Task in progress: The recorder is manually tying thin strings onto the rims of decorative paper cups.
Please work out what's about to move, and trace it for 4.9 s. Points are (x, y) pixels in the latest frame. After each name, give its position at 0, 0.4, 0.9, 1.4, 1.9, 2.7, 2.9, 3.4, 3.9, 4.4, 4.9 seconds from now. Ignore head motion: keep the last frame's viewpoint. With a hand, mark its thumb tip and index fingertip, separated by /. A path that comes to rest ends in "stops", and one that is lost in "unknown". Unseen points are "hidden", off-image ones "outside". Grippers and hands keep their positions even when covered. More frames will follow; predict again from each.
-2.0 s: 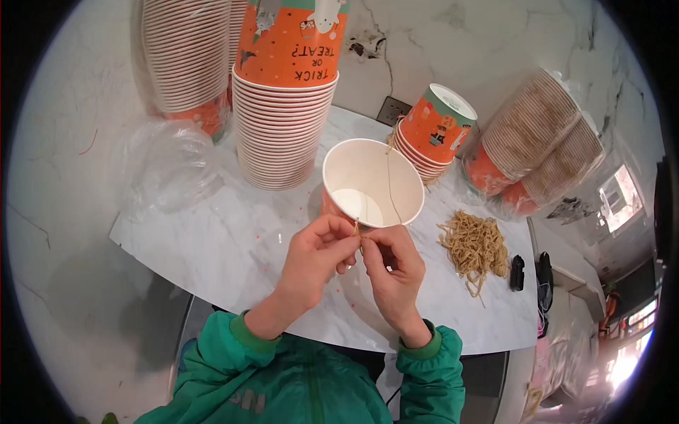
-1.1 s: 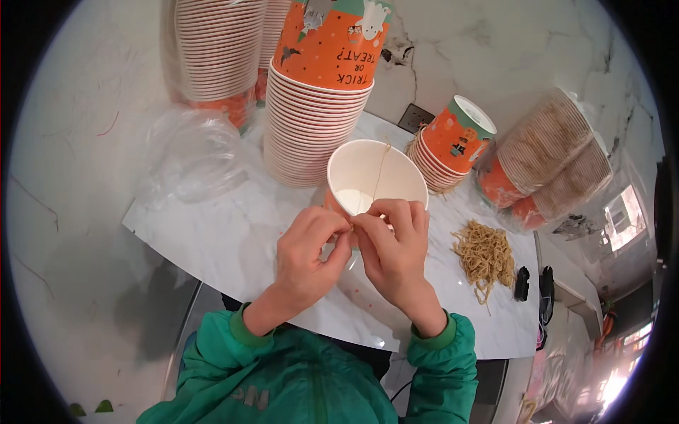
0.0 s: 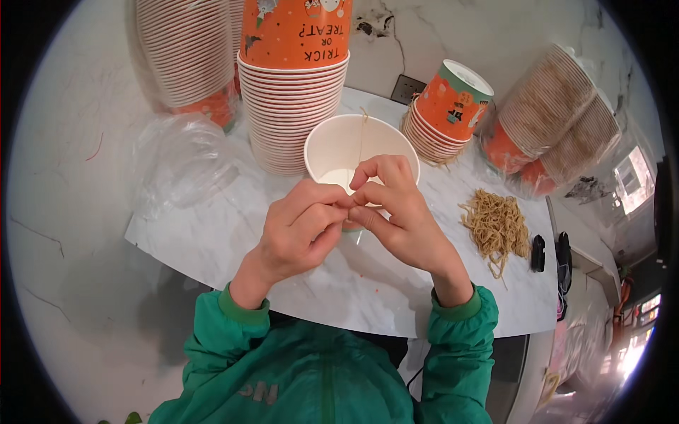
orange Halloween paper cup: (358, 162) (359, 165) (357, 176) (352, 180) (353, 180) stops
thin jute string: (361, 152) (364, 155) (352, 195) (350, 197) (360, 201) (367, 200) (374, 203) (370, 202) stops
left hand: (336, 213)/(338, 212) (333, 230)/(335, 220) (336, 236)/(331, 216) (337, 240)/(337, 223) (354, 246)/(355, 235) (366, 239)/(371, 236) (354, 236)/(359, 235) (345, 228)/(349, 223) (347, 229)/(351, 224) (347, 224)/(352, 221) (337, 220)/(339, 218)
right hand: (355, 216)/(357, 210) (358, 217)/(355, 209) (358, 244)/(353, 231) (360, 255)/(357, 233) (376, 251)/(376, 241) unknown

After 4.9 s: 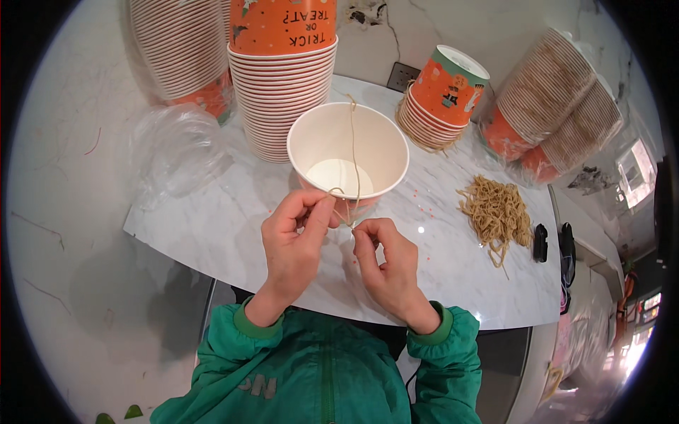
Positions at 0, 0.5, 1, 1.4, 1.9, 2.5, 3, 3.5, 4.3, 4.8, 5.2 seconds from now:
orange Halloween paper cup: (347, 159) (348, 157) (349, 155) (352, 153) (349, 156) (358, 154) (407, 91) (459, 63) (444, 85) stops
orange Halloween paper cup: (283, 19) (283, 19) (283, 19) (283, 19) (283, 19) (283, 19) (283, 19) (283, 19) (288, 15) (293, 15) (298, 9)
thin jute string: (359, 183) (358, 180) (371, 176) (381, 175) (417, 163) (384, 190) (465, 88) hidden hidden hidden hidden
left hand: (327, 203)/(329, 202) (334, 212)/(336, 211) (338, 224)/(337, 201) (358, 212)/(368, 197) (329, 208)/(339, 193) (300, 198)/(310, 175) (297, 200)/(305, 182) (297, 199)/(306, 184) (309, 202)/(314, 185) (268, 91)/(263, 68) (282, 77)/(274, 58)
right hand: (356, 237)/(358, 233) (381, 221)/(360, 198) (375, 205)/(368, 194) (386, 208)/(385, 192) (430, 185)/(428, 170) (386, 224)/(388, 198) (463, 112)/(459, 115) (480, 95)/(467, 95) outside outside outside

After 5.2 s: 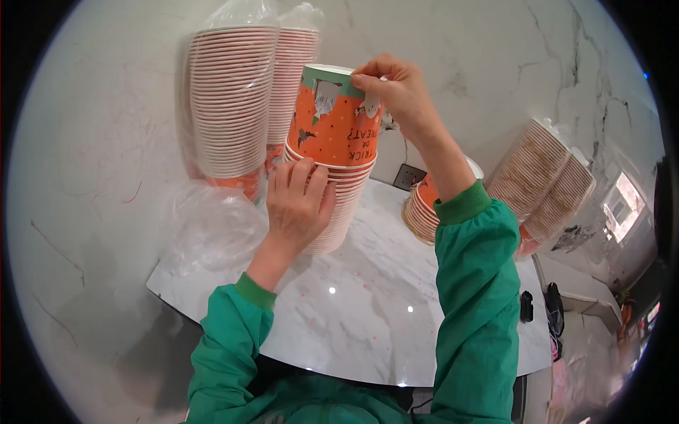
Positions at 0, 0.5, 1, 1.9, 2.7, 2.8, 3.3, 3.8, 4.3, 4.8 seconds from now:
orange Halloween paper cup: (335, 117) (348, 76) (449, 168) (405, 270) (392, 250) (399, 254) (407, 272) (410, 264) (400, 257) (418, 265)
left hand: (325, 184)/(322, 168) (324, 179)/(312, 168) (352, 206)/(356, 191) (399, 286)/(408, 281) (392, 275)/(402, 267) (396, 270)/(404, 263) (395, 269)/(401, 255) (402, 274)/(405, 262) (409, 296)/(415, 288) (375, 277)/(391, 276)
right hand: (355, 81)/(351, 81) (377, 31)/(373, 36) (500, 175)/(493, 165) (440, 283)/(455, 258) (425, 269)/(440, 238) (417, 279)/(441, 244) (404, 298)/(433, 265) (405, 298)/(429, 266) (433, 279)/(434, 272) (475, 280)/(476, 276)

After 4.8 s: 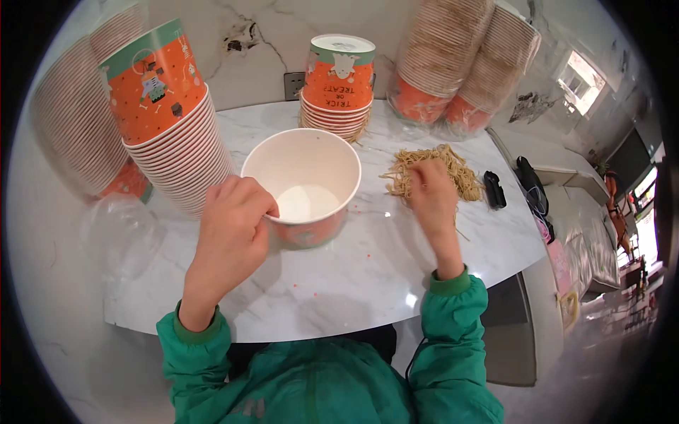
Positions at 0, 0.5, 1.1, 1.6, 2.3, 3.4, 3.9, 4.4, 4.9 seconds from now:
orange Halloween paper cup: (302, 187) (288, 186) (288, 186) (288, 186) (288, 186) (288, 186) (280, 191) stops
thin jute string: hidden hidden (391, 186) (373, 237) (354, 257) (332, 311) (330, 302) stops
left hand: (252, 221)/(268, 214) outside outside (321, 284)/(321, 264) (247, 291)/(248, 291) (261, 216)/(267, 197) (282, 230)/(293, 218) (282, 232)/(293, 222) (292, 209)/(300, 199)
right hand: (412, 176)/(410, 171) (421, 171)/(422, 167) (372, 210)/(375, 206) (333, 271)/(331, 266) (288, 292)/(287, 287) (312, 256)/(313, 257) (329, 221)/(331, 226) (323, 219)/(324, 223) (319, 217)/(320, 222)

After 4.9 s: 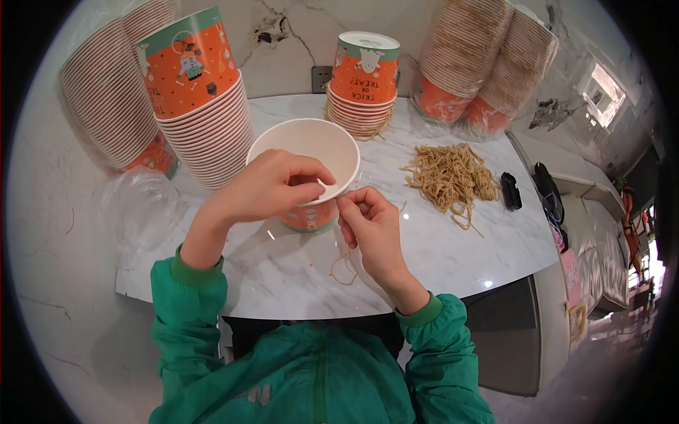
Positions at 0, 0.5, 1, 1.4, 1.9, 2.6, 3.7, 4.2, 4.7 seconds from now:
orange Halloween paper cup: (306, 172) (302, 172) (279, 177) (283, 178) (286, 174) (285, 174) (276, 173) (274, 168) (277, 167)
thin jute string: (342, 280) (341, 279) (319, 241) (315, 242) (316, 231) (315, 241) (294, 211) (294, 212) (291, 223)
left hand: (314, 187)/(322, 180) (324, 194)/(323, 198) (290, 249)/(289, 244) (298, 246)/(297, 239) (311, 235)/(311, 232) (298, 238)/(296, 239) (277, 241)/(272, 235) (275, 233)/(276, 224) (284, 241)/(278, 237)
right hand: (339, 198)/(339, 204) (339, 200)/(339, 207) (312, 243)/(304, 237) (311, 247)/(307, 246) (314, 252)/(314, 251) (335, 248)/(332, 240) (288, 236)/(282, 227) (294, 230)/(289, 223) (295, 239)/(293, 233)

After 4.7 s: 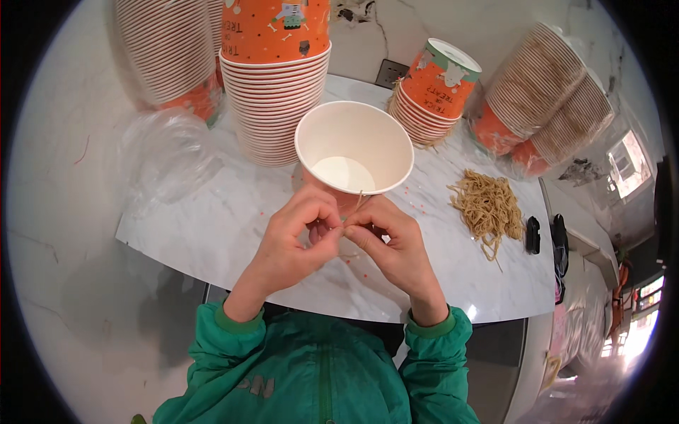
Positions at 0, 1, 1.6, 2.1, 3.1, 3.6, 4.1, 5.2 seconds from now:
thin jute string: (350, 216) (347, 230) (355, 232) (358, 230) (358, 236) (363, 221) (362, 237) (359, 241)
left hand: (337, 233)/(334, 228) (332, 242)/(336, 244) (344, 236)/(346, 238) (350, 249)/(350, 244) (345, 249)/(347, 245) (362, 229)/(359, 222) (359, 222)/(361, 219) (339, 219)/(334, 208)
right hand: (349, 234)/(348, 227) (349, 244)/(350, 235) (368, 240)/(356, 234) (370, 245)/(359, 241) (366, 253)/(358, 247) (367, 247)/(362, 242) (368, 245)/(363, 240) (366, 259)/(362, 260)

